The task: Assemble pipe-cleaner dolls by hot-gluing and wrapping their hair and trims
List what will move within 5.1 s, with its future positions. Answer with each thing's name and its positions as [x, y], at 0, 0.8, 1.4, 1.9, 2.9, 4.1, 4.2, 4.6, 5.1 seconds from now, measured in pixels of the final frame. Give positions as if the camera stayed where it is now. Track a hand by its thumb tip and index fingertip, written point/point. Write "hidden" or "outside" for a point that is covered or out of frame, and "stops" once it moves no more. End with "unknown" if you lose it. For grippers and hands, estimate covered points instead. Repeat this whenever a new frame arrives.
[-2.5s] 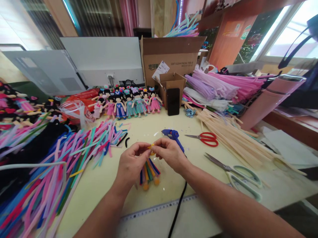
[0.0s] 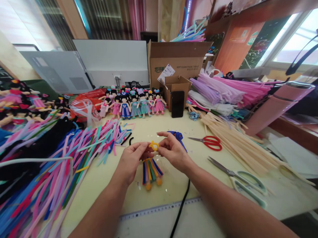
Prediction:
left hand: [152, 144]/[153, 146] [157, 150]/[153, 153] [157, 149]/[154, 153] [156, 150]/[153, 151] [158, 152]/[155, 153] [156, 153]/[157, 154] [157, 153]/[158, 154] [154, 151]/[155, 151] [156, 152]/[155, 153]
right hand: [157, 149]/[157, 136] [159, 150]/[158, 136] [157, 151]/[156, 137] [156, 149]/[157, 154] [156, 147]/[157, 149] [156, 152]/[161, 155] [156, 152]/[161, 155] [155, 150]/[162, 153] [156, 148]/[160, 153]

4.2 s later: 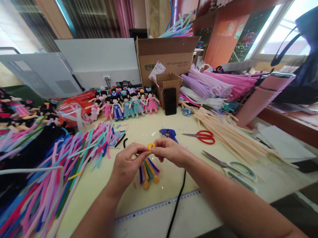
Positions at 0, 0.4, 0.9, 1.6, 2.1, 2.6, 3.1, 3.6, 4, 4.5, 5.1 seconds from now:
yellow pipe-cleaner loop: [151, 147] [151, 145] [150, 146] [150, 144] [147, 145] [150, 146] [149, 151] [153, 140] [156, 139] [155, 143] [151, 160]
doll with rainbow skirt: [148, 169] [148, 169] [148, 169] [148, 169] [148, 169] [148, 169] [145, 165] [146, 161] [152, 170] [154, 173] [129, 157]
left hand: [149, 152]/[151, 154] [147, 151]/[148, 151] [148, 151]/[148, 152] [145, 149]/[146, 148] [147, 149]/[146, 150] [141, 148]/[139, 151] [141, 151]/[134, 161] [146, 154]/[142, 141] [154, 167]/[155, 152] [154, 169]/[156, 153] [128, 148]/[127, 138]
right hand: [149, 152]/[154, 154] [148, 149]/[156, 152] [149, 147]/[153, 152] [148, 147]/[154, 151] [148, 151]/[152, 153] [150, 147]/[153, 150] [147, 155]/[151, 154] [151, 142]/[155, 145] [155, 141]/[158, 145] [156, 145]/[159, 149] [154, 158]/[155, 162]

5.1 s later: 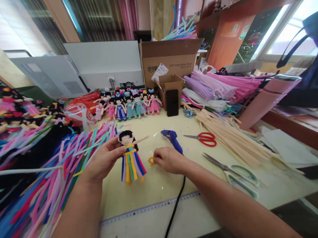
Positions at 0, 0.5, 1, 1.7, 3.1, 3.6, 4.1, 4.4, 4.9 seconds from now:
doll with rainbow skirt: [131, 157] [131, 156] [137, 159] [138, 173] [141, 172] [141, 169] stops
blue hot glue gun: [172, 137] [164, 133] [169, 133] [170, 139] [169, 139] [170, 138] stops
left hand: [129, 148]/[129, 138] [129, 147]/[130, 138] [136, 152]/[135, 144] [144, 169]/[145, 159] [143, 169]/[145, 157] [143, 166]/[144, 156] stops
right hand: [155, 159]/[155, 163] [163, 139]/[169, 148] [166, 140]/[166, 141] [169, 146]/[169, 154] [167, 144]/[169, 155] [168, 143]/[170, 154] [167, 143]/[169, 152] [167, 142]/[171, 153] [168, 143]/[168, 152]

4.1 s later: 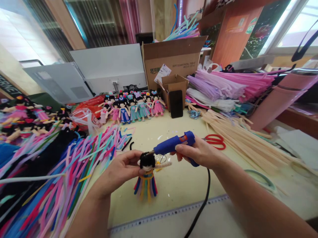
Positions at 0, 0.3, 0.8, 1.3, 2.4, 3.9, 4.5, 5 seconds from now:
yellow pipe-cleaner loop: [158, 167] [158, 167] [158, 167] [158, 167] [158, 167] [158, 167] [153, 137] [154, 137]
doll with rainbow skirt: [146, 177] [146, 176] [146, 175] [145, 175] [145, 174] [140, 171] [144, 174] [145, 173]
blue hot glue gun: [176, 143] [176, 143] [177, 143] [177, 142] [178, 142] [182, 133] stops
left hand: [149, 172]/[149, 161] [148, 171]/[149, 160] [147, 171]/[148, 159] [148, 170]/[148, 158] [146, 168]/[147, 157] [140, 164]/[140, 153] [145, 163]/[146, 152] [146, 165]/[147, 153]
right hand: [173, 149]/[175, 158] [173, 148]/[177, 159] [173, 148]/[174, 158] [173, 148]/[173, 156] [173, 148]/[173, 155] [160, 163]/[158, 164] [154, 135]/[153, 132] [156, 136]/[156, 132]

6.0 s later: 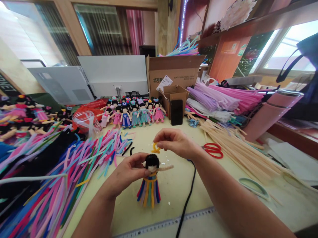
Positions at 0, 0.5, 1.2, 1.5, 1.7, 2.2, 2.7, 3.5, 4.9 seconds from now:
doll with rainbow skirt: [150, 180] [151, 182] [151, 183] [151, 183] [152, 183] [153, 184] [154, 184] [154, 183] [157, 178]
left hand: [153, 173]/[155, 161] [153, 174]/[155, 162] [154, 174]/[155, 161] [155, 173]/[154, 161] [155, 172]/[152, 156] [155, 171]/[150, 156] [154, 170]/[151, 157] [155, 170]/[151, 157] [158, 164]/[150, 156]
right hand: [156, 146]/[155, 144] [153, 149]/[152, 149] [154, 149]/[152, 152] [154, 150]/[152, 153] [155, 150]/[153, 153] [155, 149]/[153, 151] [155, 147]/[156, 146] [155, 169]/[158, 160] [155, 163]/[157, 155]

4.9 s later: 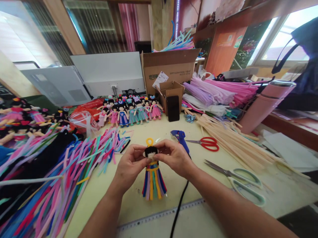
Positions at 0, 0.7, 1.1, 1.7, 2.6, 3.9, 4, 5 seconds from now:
left hand: [153, 159]/[146, 152] [153, 158]/[147, 152] [153, 161]/[148, 152] [152, 159]/[147, 153] [153, 158]/[147, 153] [151, 157]/[146, 151] [152, 157]/[146, 151] [147, 158]/[137, 147]

